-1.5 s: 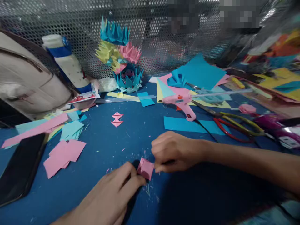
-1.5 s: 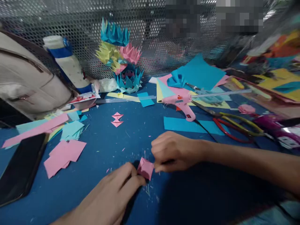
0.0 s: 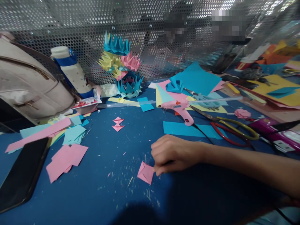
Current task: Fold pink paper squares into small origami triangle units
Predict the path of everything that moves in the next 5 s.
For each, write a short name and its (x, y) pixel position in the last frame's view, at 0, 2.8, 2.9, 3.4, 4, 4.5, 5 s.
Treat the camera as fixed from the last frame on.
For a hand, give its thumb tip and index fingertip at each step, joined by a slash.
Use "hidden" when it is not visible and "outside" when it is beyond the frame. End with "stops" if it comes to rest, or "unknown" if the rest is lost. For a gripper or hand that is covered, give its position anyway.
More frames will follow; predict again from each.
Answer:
pink origami paper: (146, 173) (146, 174) (146, 174) (147, 175) (144, 166) stops
right hand: (159, 181)/(162, 172) (158, 179)/(157, 173) (156, 177)/(155, 174) (148, 171)/(144, 163) (145, 162)/(145, 160) (149, 161)/(149, 161) (151, 162)/(148, 165)

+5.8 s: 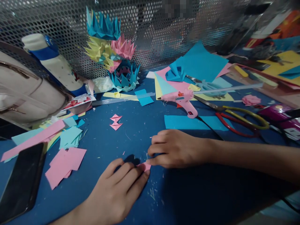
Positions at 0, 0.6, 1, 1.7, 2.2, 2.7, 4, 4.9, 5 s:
left hand: (139, 183)/(149, 172) (136, 192)/(145, 174) (132, 178)/(145, 170) (135, 181)/(149, 171) (136, 182)/(148, 169) (139, 184)/(148, 168) (138, 191)/(147, 175) (141, 187)/(148, 175) (142, 182)/(147, 171)
right hand: (156, 164)/(150, 163) (153, 172)/(157, 162) (147, 160)/(151, 159) (148, 160)/(151, 160) (149, 162)/(150, 160) (152, 159)/(150, 159) (156, 161)/(152, 158) (155, 167)/(153, 162) (153, 165)/(152, 160)

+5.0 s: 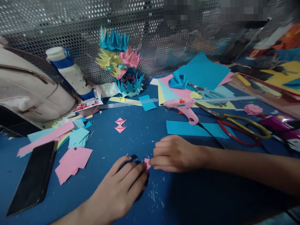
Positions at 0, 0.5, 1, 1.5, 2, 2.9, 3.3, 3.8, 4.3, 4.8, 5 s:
pink origami paper: (148, 164) (147, 149) (141, 141) (140, 134) stops
pink origami paper: hidden hidden hidden (73, 162) (143, 161) (149, 161) (148, 164) stops
left hand: (143, 182)/(149, 173) (140, 162)/(145, 154) (83, 150)/(85, 143) (85, 158)/(86, 162) (146, 160)/(148, 146) (144, 152)/(146, 157) (140, 155)/(146, 159) (134, 172)/(143, 165) (134, 173)/(143, 165) (135, 176)/(144, 168) (134, 177)/(145, 168)
right hand: (155, 167)/(154, 162) (156, 165)/(154, 165) (156, 166)/(154, 166) (151, 158)/(140, 148) (151, 158)/(152, 156) (148, 153)/(147, 149) (152, 169)/(152, 162) (154, 167)/(151, 161) stops

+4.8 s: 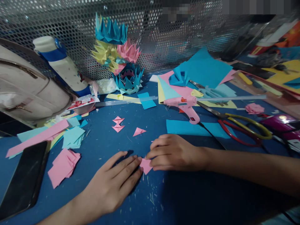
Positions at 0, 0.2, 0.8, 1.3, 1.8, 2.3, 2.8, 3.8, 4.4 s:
pink origami paper: (146, 165) (146, 165) (145, 164) (144, 165) (143, 167) (146, 166) (144, 166) (148, 171) (148, 170)
left hand: (133, 180)/(143, 170) (133, 181)/(144, 170) (138, 194)/(146, 175) (138, 191)/(147, 173) (136, 191)/(146, 174) (133, 188)/(146, 175) (130, 180)/(144, 172) (130, 183)/(143, 176) (132, 187)/(146, 178)
right hand: (153, 168)/(150, 163) (153, 168)/(150, 163) (154, 166)/(151, 165) (149, 169)/(144, 161) (145, 176)/(137, 160) (165, 176)/(158, 163) (146, 158)/(148, 159) (159, 167)/(150, 168) (161, 164)/(151, 167)

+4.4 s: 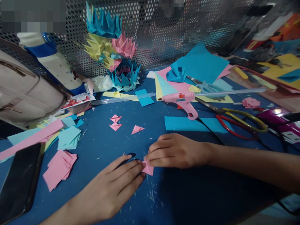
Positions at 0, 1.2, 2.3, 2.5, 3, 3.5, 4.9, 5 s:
left hand: (131, 186)/(145, 175) (135, 186)/(151, 173) (135, 192)/(151, 178) (135, 193)/(151, 178) (134, 186)/(143, 177) (130, 177)/(140, 169) (130, 181)/(140, 171) (130, 180)/(140, 171)
right hand: (160, 161)/(150, 164) (160, 163)/(151, 166) (166, 166)/(152, 168) (167, 167)/(153, 168) (165, 166)/(153, 168) (164, 164)/(152, 166) (159, 171)/(150, 168) (159, 171)/(150, 168)

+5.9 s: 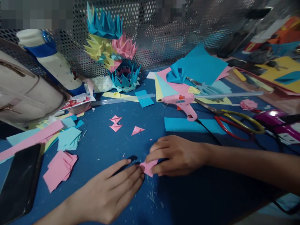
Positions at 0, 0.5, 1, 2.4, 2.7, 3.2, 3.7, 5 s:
pink origami paper: (149, 167) (147, 168) (146, 172) (148, 171) (144, 159) (144, 162) (144, 170) (145, 167)
left hand: (131, 194)/(144, 178) (146, 203)/(151, 177) (146, 208)/(154, 181) (145, 176)/(144, 167) (145, 162)/(143, 159) (141, 160)/(139, 163) (137, 162)/(141, 162) (131, 184)/(143, 168)
right hand: (160, 176)/(152, 172) (162, 178)/(153, 173) (151, 177)/(139, 169) (150, 176)/(151, 160) (149, 160)/(153, 161) (151, 161)/(157, 163) (149, 167)/(145, 162) (150, 170)/(144, 168)

